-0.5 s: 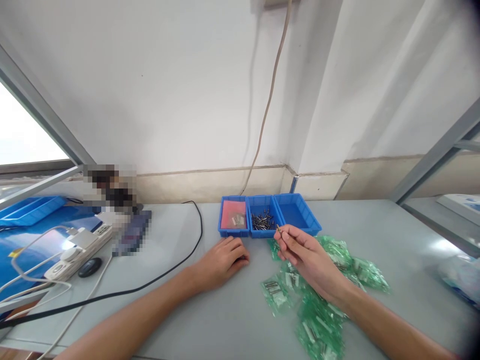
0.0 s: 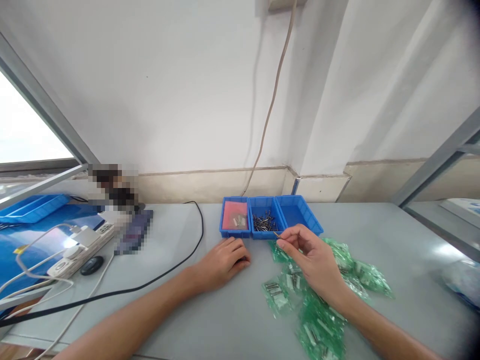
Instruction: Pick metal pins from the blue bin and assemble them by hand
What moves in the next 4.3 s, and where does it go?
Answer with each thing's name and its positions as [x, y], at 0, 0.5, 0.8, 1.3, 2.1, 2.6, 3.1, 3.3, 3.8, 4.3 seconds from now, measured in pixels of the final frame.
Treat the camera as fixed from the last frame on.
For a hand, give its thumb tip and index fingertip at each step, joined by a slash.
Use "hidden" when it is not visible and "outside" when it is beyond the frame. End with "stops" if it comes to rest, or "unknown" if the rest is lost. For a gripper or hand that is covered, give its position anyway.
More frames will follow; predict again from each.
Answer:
small metal pin: [277, 235] [278, 234] [283, 232] [269, 242] [280, 240] [274, 256] hidden hidden hidden hidden
bunch of dark metal pins: hidden hidden hidden hidden hidden [237, 268] [243, 262] stops
left hand: [248, 261]/[248, 264] [249, 262]/[248, 264] [249, 261]/[248, 264] [249, 262]/[248, 264] [252, 270]/[255, 265] [241, 269]/[242, 265] [249, 267]/[250, 264] stops
right hand: [280, 240]/[283, 242] [282, 236]/[279, 244] [285, 232]/[283, 240] [277, 246]/[274, 248] [281, 233]/[276, 229] [270, 255]/[266, 262] [266, 270]/[263, 277] [264, 273]/[259, 276] stops

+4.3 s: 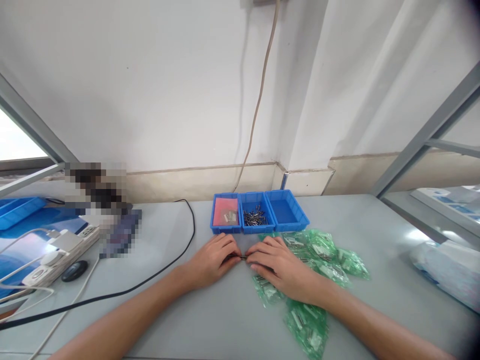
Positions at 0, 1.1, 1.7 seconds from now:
small metal pin: hidden [250, 255] [266, 238]
right hand: [253, 265]/[248, 269] [259, 254]/[258, 261] [266, 240]/[258, 238]

